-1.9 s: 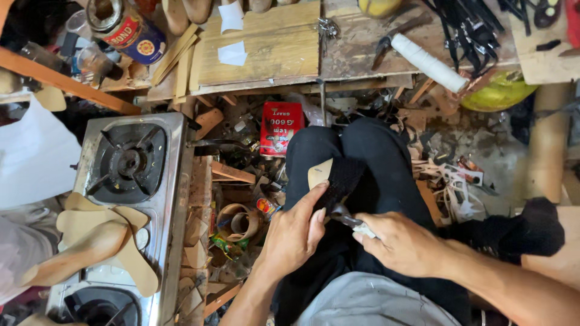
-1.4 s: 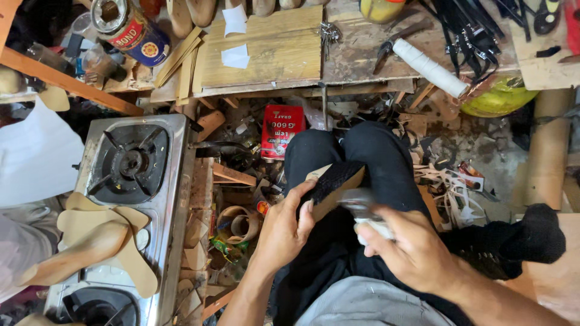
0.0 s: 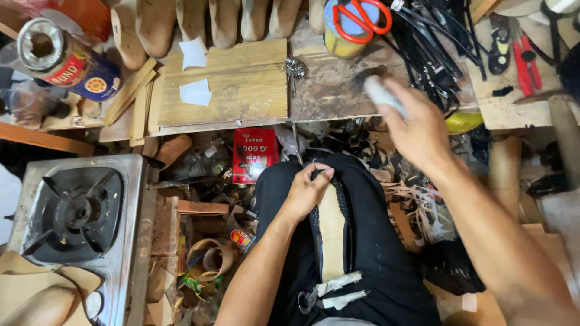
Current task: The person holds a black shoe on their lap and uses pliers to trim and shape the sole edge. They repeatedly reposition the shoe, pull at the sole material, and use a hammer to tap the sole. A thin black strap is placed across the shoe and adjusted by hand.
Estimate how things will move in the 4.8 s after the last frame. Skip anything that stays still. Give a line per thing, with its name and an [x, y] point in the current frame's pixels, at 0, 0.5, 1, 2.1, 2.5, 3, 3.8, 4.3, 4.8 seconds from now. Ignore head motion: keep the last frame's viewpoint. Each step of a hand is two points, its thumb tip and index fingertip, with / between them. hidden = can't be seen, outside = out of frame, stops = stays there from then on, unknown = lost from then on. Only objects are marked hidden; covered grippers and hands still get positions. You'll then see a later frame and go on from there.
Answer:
black woven shoe on a last: [331, 228] [332, 231] [332, 230] [334, 229] [334, 229] [334, 227] [325, 228] [317, 233] [346, 227]
pliers with white-taped handles: [333, 292] [333, 292] [333, 292] [333, 292] [333, 292] [333, 292] [333, 292] [389, 308] [390, 312]
hammer with white-wrapped handle: [390, 101] [425, 213] [476, 233] [402, 181] [412, 192] [386, 209] [377, 107] stops
left hand: [333, 169]/[334, 171] [334, 177]/[336, 176] [308, 161]/[336, 172] [307, 158]/[339, 171] [302, 158]/[339, 169] [300, 156]/[337, 158] [295, 161]/[323, 158] [287, 180]/[316, 186] [288, 167]/[321, 149]
right hand: [386, 111]/[391, 87] [403, 229]/[397, 219] [395, 227]/[399, 200] [389, 201]/[387, 175] [395, 208]/[392, 186] [369, 225]/[371, 203] [340, 244]/[340, 233] [407, 304]/[396, 291] [365, 282]/[372, 237]

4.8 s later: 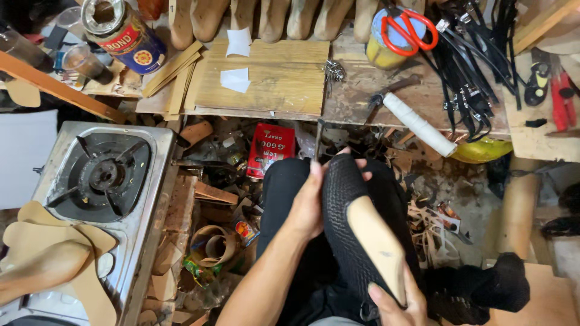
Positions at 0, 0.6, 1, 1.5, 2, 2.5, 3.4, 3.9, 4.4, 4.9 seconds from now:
black woven shoe on a last: [361, 231] [344, 245] [376, 267] [356, 245] [366, 248] [366, 248] [364, 246] [352, 250] [346, 248] [333, 242]
pliers with white-taped handles: [368, 312] [368, 312] [368, 312] [368, 312] [368, 312] [368, 312] [368, 312] [368, 312] [368, 312] outside
left hand: [315, 162]/[348, 151] [303, 167]/[336, 172] [342, 233]/[349, 197] [363, 264]/[358, 202] [373, 261]/[373, 199] [376, 256]/[373, 198] [372, 260]/[367, 196] [361, 251]/[363, 203] [353, 232]/[349, 194] [332, 209]/[326, 182]
right hand: [371, 288]/[383, 246] [354, 323]/[385, 281] [373, 299]/[390, 234] [381, 245]/[378, 218] [400, 239]/[391, 223] [391, 230]/[394, 218] [389, 249]/[386, 215] [371, 246]/[371, 218] [361, 230]/[363, 210] outside/[388, 312]

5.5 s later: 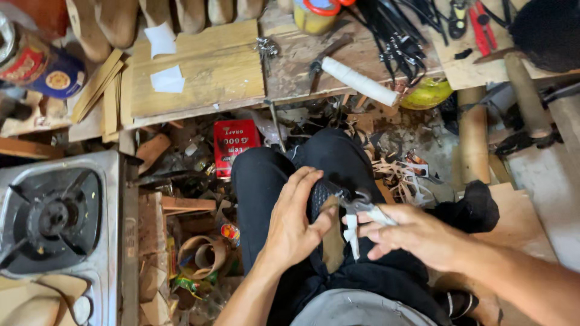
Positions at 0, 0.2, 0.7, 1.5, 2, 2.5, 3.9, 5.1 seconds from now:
black woven shoe on a last: [328, 224] [329, 225] [348, 245] [373, 299] [349, 195] [307, 166] [316, 156] [311, 157]
pliers with white-taped handles: [361, 217] [369, 217] [405, 249] [460, 324] [401, 202] [329, 216] [330, 187] [341, 171]
left hand: [329, 212]/[319, 175] [331, 212]/[319, 173] [342, 253]/[338, 208] outside/[360, 288] [347, 243]/[325, 199] [280, 196]/[277, 166] [306, 183]/[309, 158] [301, 173]/[307, 144]
right hand: [376, 234]/[356, 219] [361, 225]/[355, 226] [398, 258]/[401, 266] [446, 315]/[435, 293] [399, 208]/[388, 198] [332, 225]/[321, 218] [342, 201]/[336, 177] [342, 176]/[345, 174]

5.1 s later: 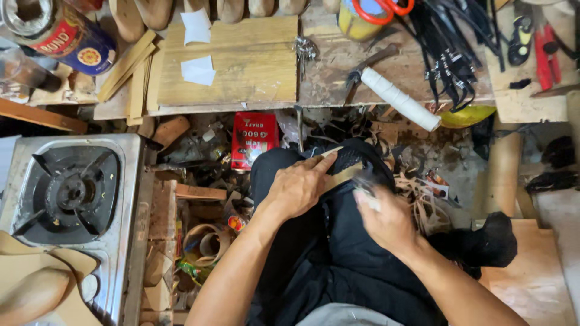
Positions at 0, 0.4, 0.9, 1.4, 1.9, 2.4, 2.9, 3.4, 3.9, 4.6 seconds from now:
black woven shoe on a last: [333, 168] [326, 175] [325, 170] [322, 175] [324, 173] [344, 165] [326, 176] [325, 174] [328, 174] [336, 168]
pliers with white-taped handles: [366, 193] [354, 199] [328, 199] [343, 213] [334, 216] [342, 230] [342, 224] [330, 215] [331, 215] [353, 201]
left hand: [320, 183]/[331, 154] [303, 206]/[295, 171] [305, 202]/[297, 167] [305, 202]/[296, 167] [300, 201]/[296, 167] [363, 149]/[373, 122] [295, 216]/[294, 185] [299, 211]/[303, 183] [307, 209]/[305, 177] [313, 198]/[322, 167]
right hand: [364, 194]/[366, 191] [356, 209]/[357, 197] [331, 209]/[339, 209] [325, 209]/[328, 203] [330, 222]/[338, 221] [339, 233]/[339, 218] [341, 233]/[337, 218] [335, 227]/[332, 199] [336, 228]/[335, 204] [359, 213]/[353, 189]

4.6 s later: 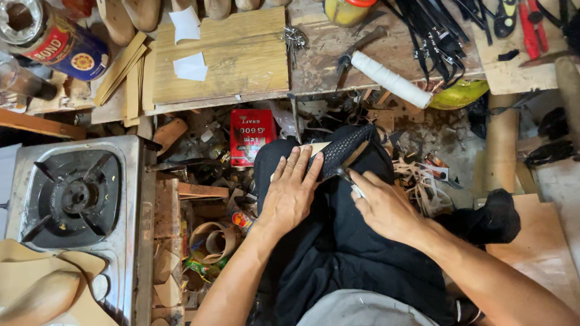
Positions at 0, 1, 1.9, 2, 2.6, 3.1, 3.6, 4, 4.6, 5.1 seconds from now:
black woven shoe on a last: [333, 154] [333, 154] [322, 158] [322, 158] [321, 158] [335, 219] [343, 222] [353, 223] [349, 223] [339, 218]
pliers with white-taped handles: [353, 186] [358, 174] [354, 168] [359, 179] [369, 165] [379, 216] [369, 234] [377, 222] [374, 217] [405, 84]
left hand: [312, 186]/[319, 154] [324, 170]/[320, 137] [284, 185]/[280, 164] [285, 187]/[281, 165] [282, 184]/[281, 162] [321, 196]/[325, 151] [329, 190]/[347, 169] [341, 167]/[354, 168] [332, 164]/[348, 171] [309, 159]/[329, 167]
right hand: [359, 197]/[351, 174] [351, 180]/[360, 182] [354, 178]/[362, 177] [353, 187]/[353, 180] [364, 172]/[369, 173] [377, 219]/[374, 224] [369, 238]/[362, 239] [377, 224]/[365, 230] [370, 221]/[362, 217] [395, 97]/[389, 83]

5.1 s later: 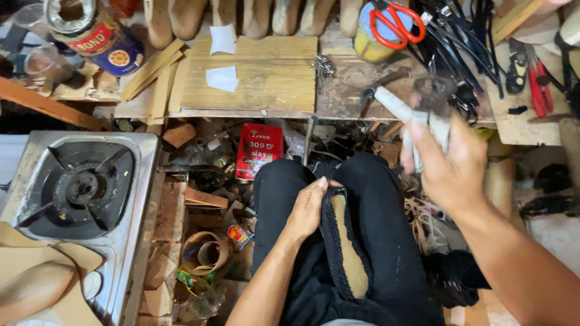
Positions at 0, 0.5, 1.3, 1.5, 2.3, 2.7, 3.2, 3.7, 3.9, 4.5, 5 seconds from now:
black woven shoe on a last: [345, 243] [343, 240] [343, 242] [340, 244] [351, 257] [349, 262] [347, 264] [346, 255] [351, 250] [353, 252] [358, 251]
pliers with white-taped handles: [430, 122] [354, 69] [355, 80] [366, 187] [372, 237] [371, 241] [360, 244] [363, 243] [376, 230] [371, 232] [383, 226]
left hand: [322, 180]/[339, 190] [318, 180]/[335, 188] [319, 180]/[337, 186] [314, 181]/[335, 188] [335, 195]/[351, 205] [345, 212]/[352, 214] [340, 209]/[347, 214] [333, 203]/[342, 195] [352, 233]/[348, 183] [355, 214]/[358, 186] [364, 222]/[366, 188]
right hand: [419, 132]/[414, 119] [362, 84]/[359, 67] [357, 84]/[355, 82] [363, 191]/[358, 196] [372, 252]/[368, 242] [375, 256]/[378, 256] [352, 245]/[358, 244] [360, 248]/[362, 255] [375, 241]/[372, 237] [377, 247]/[373, 213] [398, 247]/[384, 206]

